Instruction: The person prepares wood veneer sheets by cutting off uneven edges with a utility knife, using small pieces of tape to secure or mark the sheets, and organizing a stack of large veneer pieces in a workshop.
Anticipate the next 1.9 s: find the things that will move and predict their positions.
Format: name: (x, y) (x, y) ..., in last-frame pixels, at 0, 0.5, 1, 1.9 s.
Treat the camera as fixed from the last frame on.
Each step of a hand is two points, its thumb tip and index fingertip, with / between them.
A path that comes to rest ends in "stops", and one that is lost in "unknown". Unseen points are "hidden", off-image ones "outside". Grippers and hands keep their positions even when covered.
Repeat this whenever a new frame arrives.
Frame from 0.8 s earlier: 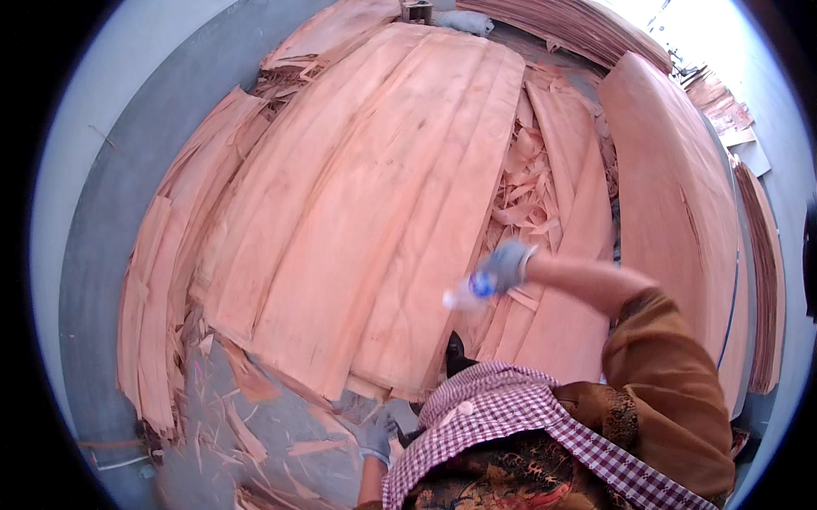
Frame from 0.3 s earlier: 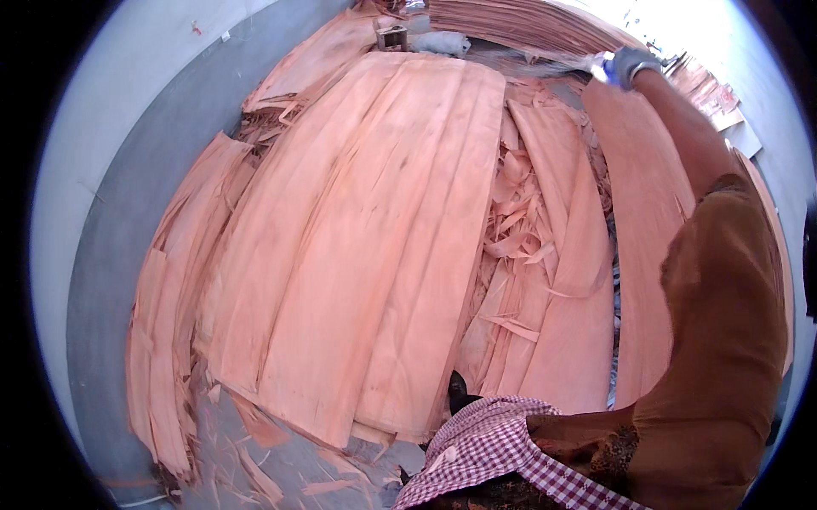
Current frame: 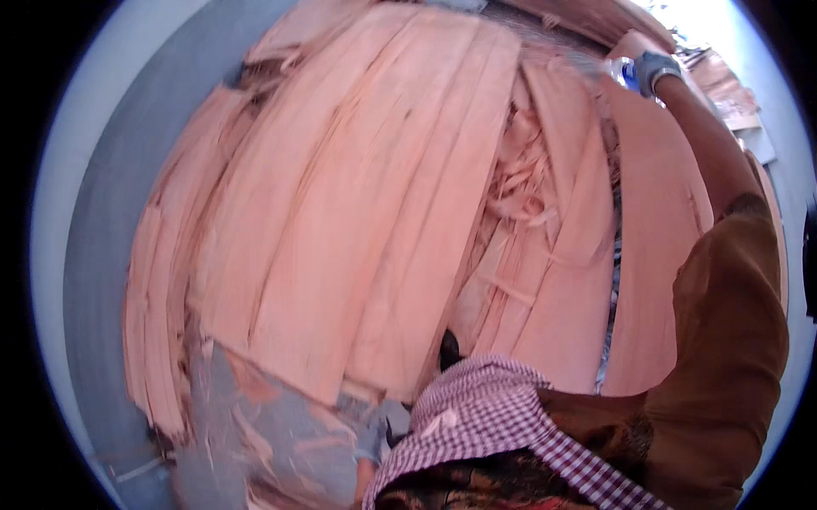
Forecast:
clear plastic water bottle with blue label: (632, 74) (413, 365) (503, 278) (326, 412)
left hand: (378, 414)/(382, 412) (344, 453)/(347, 452) (327, 468)/(332, 469) (237, 371)/(239, 375)
right hand: (644, 91)/(642, 78) (428, 368)/(431, 354) (496, 299)/(513, 272) (326, 424)/(334, 420)

